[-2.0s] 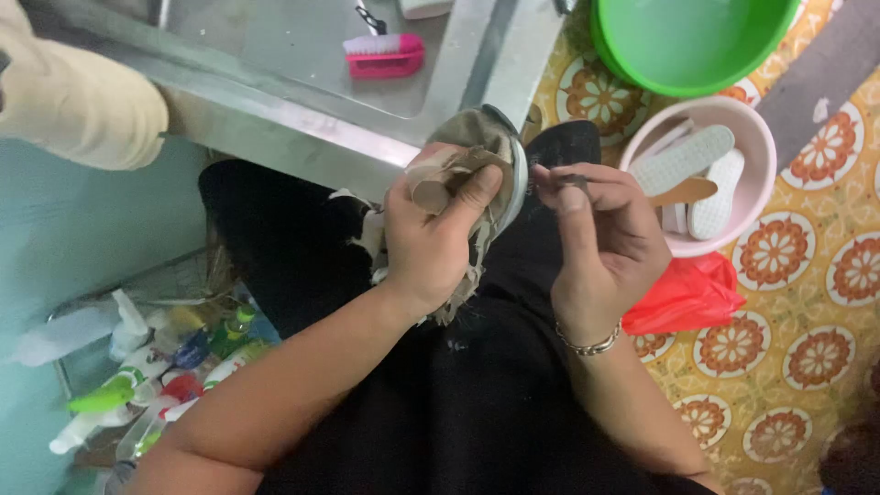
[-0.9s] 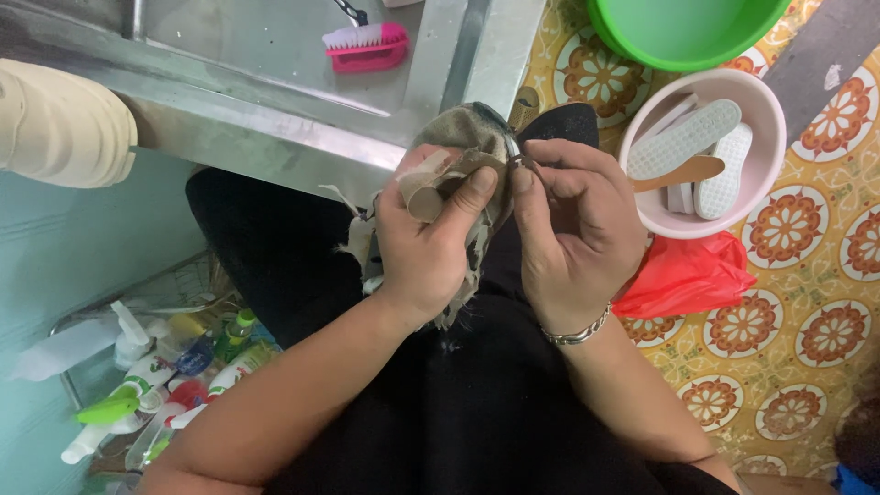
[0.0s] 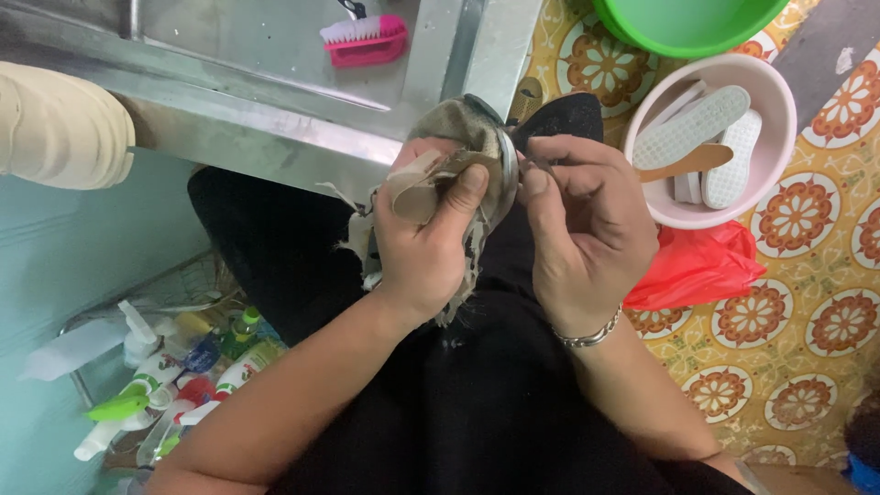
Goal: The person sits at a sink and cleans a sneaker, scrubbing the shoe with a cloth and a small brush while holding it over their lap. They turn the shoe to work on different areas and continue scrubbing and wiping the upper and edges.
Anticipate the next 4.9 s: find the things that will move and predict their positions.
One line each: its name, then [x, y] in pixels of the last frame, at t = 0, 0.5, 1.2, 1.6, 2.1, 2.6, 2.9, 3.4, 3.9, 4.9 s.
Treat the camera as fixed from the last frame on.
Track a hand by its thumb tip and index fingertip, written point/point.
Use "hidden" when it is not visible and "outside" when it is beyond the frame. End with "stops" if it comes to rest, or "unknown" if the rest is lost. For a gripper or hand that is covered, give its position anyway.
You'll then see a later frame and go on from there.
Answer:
small dark razor blade: [527, 164] [514, 161] [518, 168] [508, 164] [513, 174] [519, 172] [514, 167] [513, 171] [512, 173] [517, 180]
right hand: [536, 171]/[541, 190] [520, 168]/[526, 183] [522, 174]/[532, 196] [512, 169]/[524, 186] [515, 176]/[532, 200] [522, 180]/[531, 196] [518, 176]/[529, 189] [514, 177]/[527, 193] [509, 176]/[523, 194] [514, 183]/[535, 203]

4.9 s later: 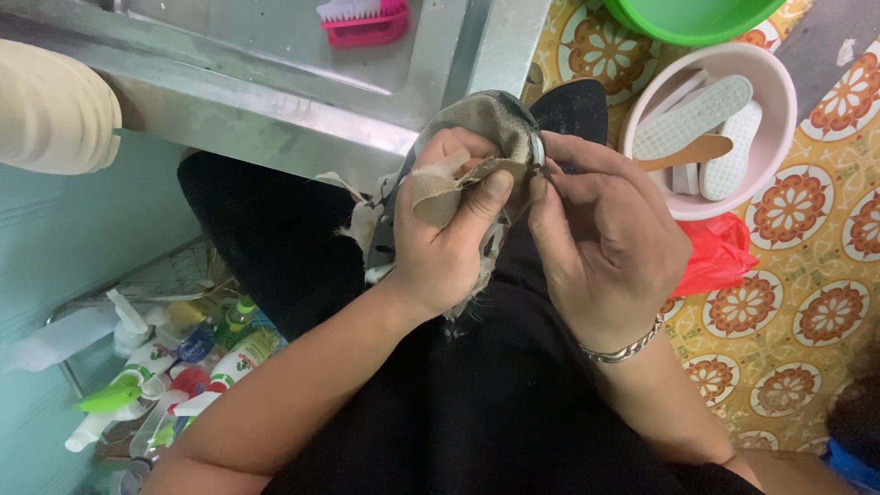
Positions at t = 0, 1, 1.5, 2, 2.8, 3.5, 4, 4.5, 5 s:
worn gray sneaker with peeling fabric: [461, 201] [453, 220] [429, 212] [409, 204] [421, 198] [434, 202] [479, 193] [464, 180] [471, 187]
small dark razor blade: [539, 170] [590, 76] [562, 6] [568, 17] [575, 24] outside [571, 91] [592, 94] [559, 100]
left hand: [503, 172]/[500, 167] [494, 193]/[486, 191] [470, 157]/[453, 125] [461, 154]/[456, 141] [467, 188]/[469, 152] [449, 104]/[441, 98] [490, 101]/[487, 105] [489, 89]/[490, 96] [508, 100]/[503, 108]
right hand: [535, 174]/[557, 195] [594, 87]/[601, 85] [563, 15]/[554, 26] [568, 29]/[564, 28] [573, 34]/[570, 33] outside [579, 96]/[563, 101] [598, 103]/[591, 104] [560, 116]/[564, 119]

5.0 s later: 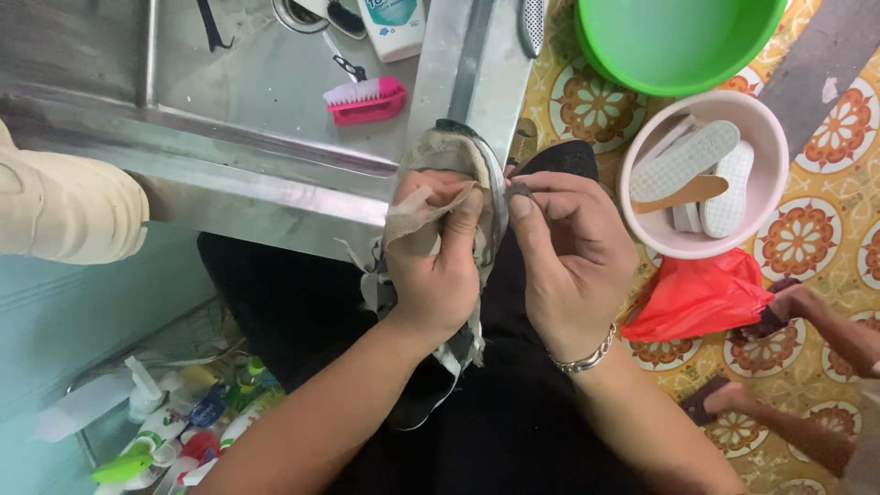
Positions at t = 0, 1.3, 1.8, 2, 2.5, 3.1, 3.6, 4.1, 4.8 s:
worn gray sneaker with peeling fabric: [447, 268] [436, 268] [433, 267] stops
small dark razor blade: [518, 191] [502, 195] [499, 190] [498, 190] [488, 191] stops
left hand: [474, 194]/[471, 198] [469, 198]/[467, 201] [465, 196]/[463, 202] [463, 197]/[462, 204] [460, 197]/[459, 203] stops
right hand: [520, 204]/[524, 207] [507, 205]/[512, 214] [503, 200]/[508, 208] [503, 199]/[508, 207] [491, 195]/[504, 195] [492, 195]/[502, 194] [493, 193]/[503, 195] [495, 198]/[504, 209] [494, 197]/[502, 204]

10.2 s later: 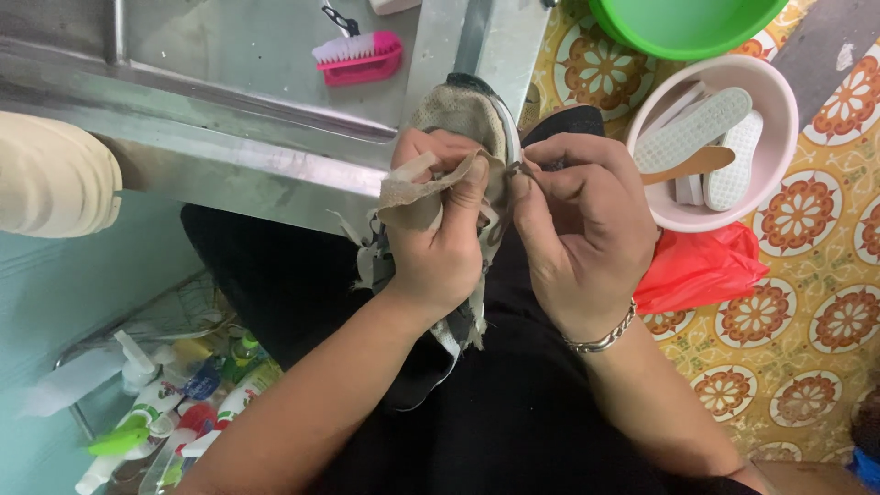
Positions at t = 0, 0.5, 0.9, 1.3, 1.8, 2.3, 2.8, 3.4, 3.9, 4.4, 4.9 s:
worn gray sneaker with peeling fabric: [445, 234] [446, 234] [445, 236] [447, 233] [444, 254] [396, 280] [380, 273] [434, 260] [465, 242] [459, 232] [452, 237]
small dark razor blade: [517, 169] [526, 168] [519, 170] [522, 173] [561, 121] [408, 65] [411, 70] [554, 141] [561, 170] [537, 156] [526, 154]
left hand: [479, 161]/[475, 174] [479, 158]/[475, 165] [476, 161]/[472, 165] [477, 158]/[476, 161] [459, 175]/[457, 180] [424, 243]/[379, 215] [405, 260]/[384, 251] [431, 173]/[436, 165] [476, 162]/[468, 179] [488, 152]/[467, 152] [485, 154]/[466, 146]
right hand: [520, 174]/[532, 190] [528, 174]/[539, 196] [523, 176]/[534, 199] [524, 182]/[541, 203] [565, 131]/[579, 123] [408, 78]/[413, 69] [412, 78]/[423, 76] [555, 155]/[553, 157] [562, 182]/[559, 186] [539, 166]/[543, 183] [531, 165]/[534, 179]

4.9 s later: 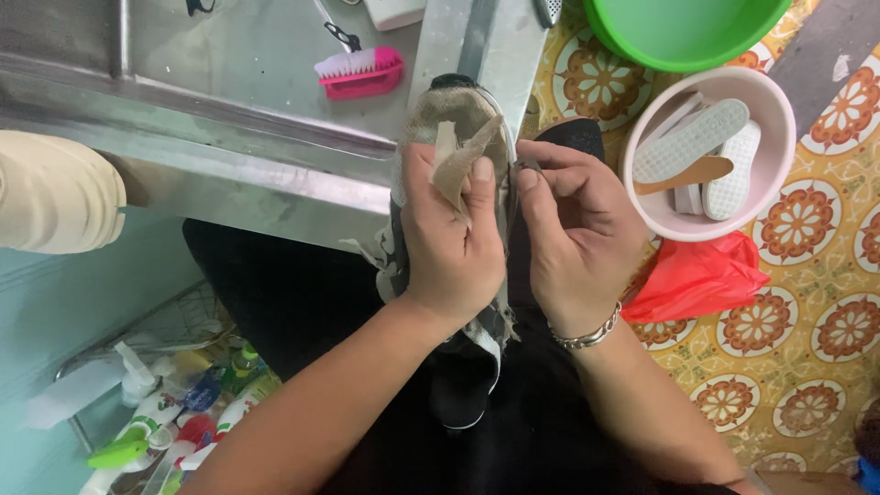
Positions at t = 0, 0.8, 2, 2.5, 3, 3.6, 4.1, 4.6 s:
worn gray sneaker with peeling fabric: [454, 245] [450, 245] [452, 243] [454, 264] [445, 278] [438, 302] [445, 304] [452, 286]
small dark razor blade: [525, 165] [514, 170] [511, 215] [561, 118] [469, 76] [456, 117] [461, 111] [554, 157]
left hand: [485, 165]/[466, 157] [484, 167]/[465, 169] [482, 165]/[467, 169] [461, 189]/[446, 165] [461, 237]/[453, 220] [457, 287]/[455, 287] [473, 266]/[455, 237] [474, 228]/[479, 224]
right hand: [530, 175]/[533, 189] [519, 175]/[527, 197] [509, 219]/[520, 234] [568, 129]/[573, 131] [470, 90]/[480, 96] [453, 128]/[465, 139] [460, 122]/[475, 132] [558, 168]/[555, 165]

